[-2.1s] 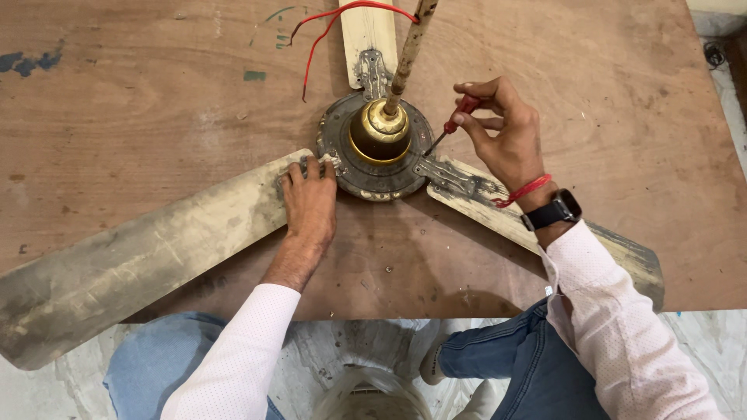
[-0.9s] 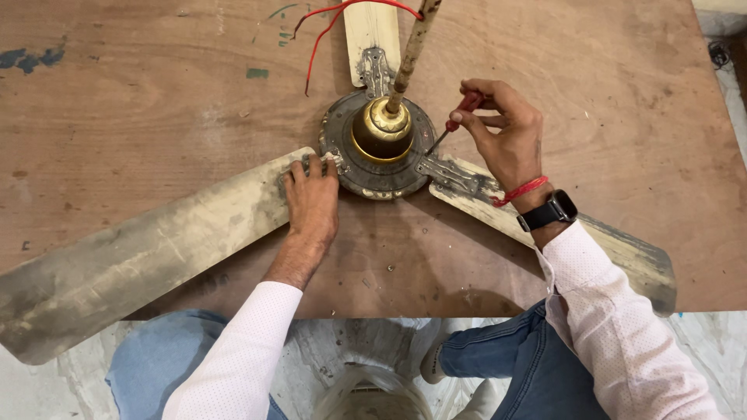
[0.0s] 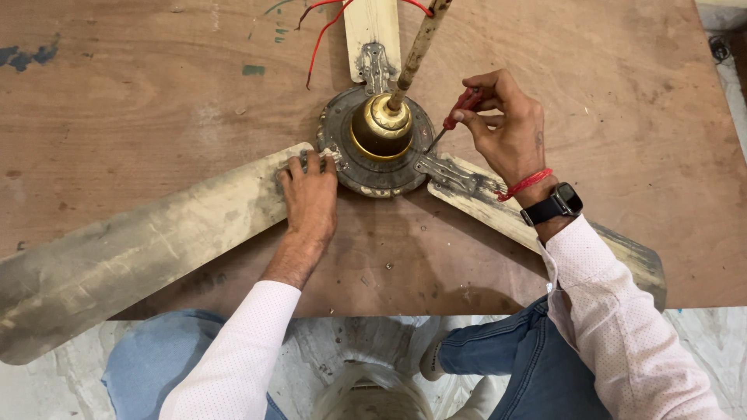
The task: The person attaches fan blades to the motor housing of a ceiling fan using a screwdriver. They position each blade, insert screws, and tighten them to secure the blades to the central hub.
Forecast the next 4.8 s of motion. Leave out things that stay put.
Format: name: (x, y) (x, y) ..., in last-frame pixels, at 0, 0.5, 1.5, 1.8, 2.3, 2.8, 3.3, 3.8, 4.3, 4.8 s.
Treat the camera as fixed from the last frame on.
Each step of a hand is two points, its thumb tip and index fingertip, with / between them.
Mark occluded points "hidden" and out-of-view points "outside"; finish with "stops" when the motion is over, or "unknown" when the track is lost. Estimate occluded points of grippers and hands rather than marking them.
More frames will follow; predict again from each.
red-handled screwdriver: (452, 120) (471, 118) (465, 170) (464, 180) (462, 182) (461, 182) hidden hidden hidden hidden
left hand: (318, 202)/(325, 158) (317, 201)/(326, 158) (380, 205)/(401, 172) (380, 206)/(404, 170) (380, 212)/(405, 174) stops
right hand: (458, 108)/(467, 83) (488, 94)/(495, 66) (446, 218)/(456, 160) (448, 215)/(454, 157) (450, 217)/(452, 156) (451, 215)/(451, 156) (446, 218)/(452, 159) (442, 220)/(454, 156) stops

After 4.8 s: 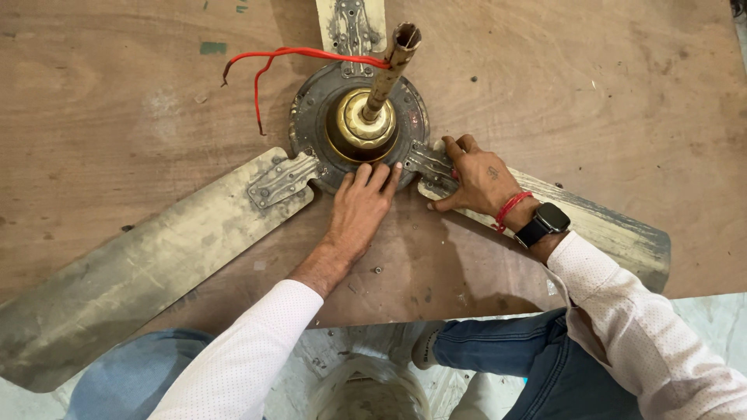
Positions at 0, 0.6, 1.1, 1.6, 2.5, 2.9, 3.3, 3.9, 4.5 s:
red-handled screwdriver: hidden (454, 177) (457, 176) (469, 248) (452, 174) (449, 156) (439, 161) hidden hidden
small metal screw: (377, 270) (377, 270) (377, 270) (377, 270) (416, 179) (411, 161) (409, 163) stops
right hand: (434, 209)/(448, 136) (432, 210)/(447, 136) (432, 217)/(450, 131) (389, 275)/(376, 261) (422, 184)/(415, 174) (420, 164)/(420, 151) (417, 166)/(414, 156) (417, 166)/(413, 160) (408, 163)/(419, 158)

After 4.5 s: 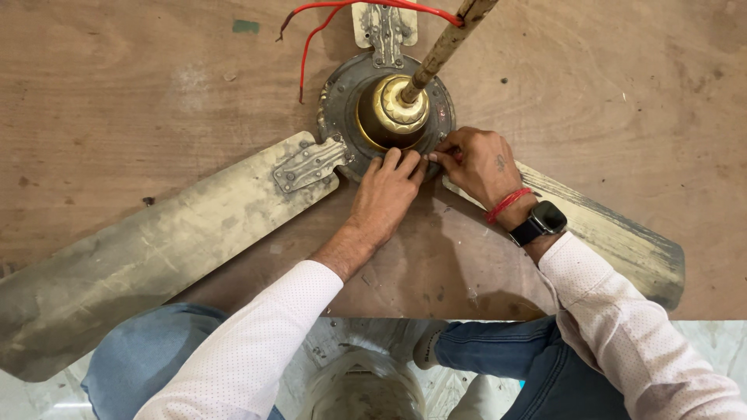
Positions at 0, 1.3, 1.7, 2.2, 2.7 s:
red-handled screwdriver: hidden (516, 142) (508, 120) (486, 120) (482, 124)
right hand: (433, 154)/(444, 150) (520, 123)/(528, 80) (514, 94)/(542, 82) (492, 106)/(514, 97) (488, 112)/(508, 103)

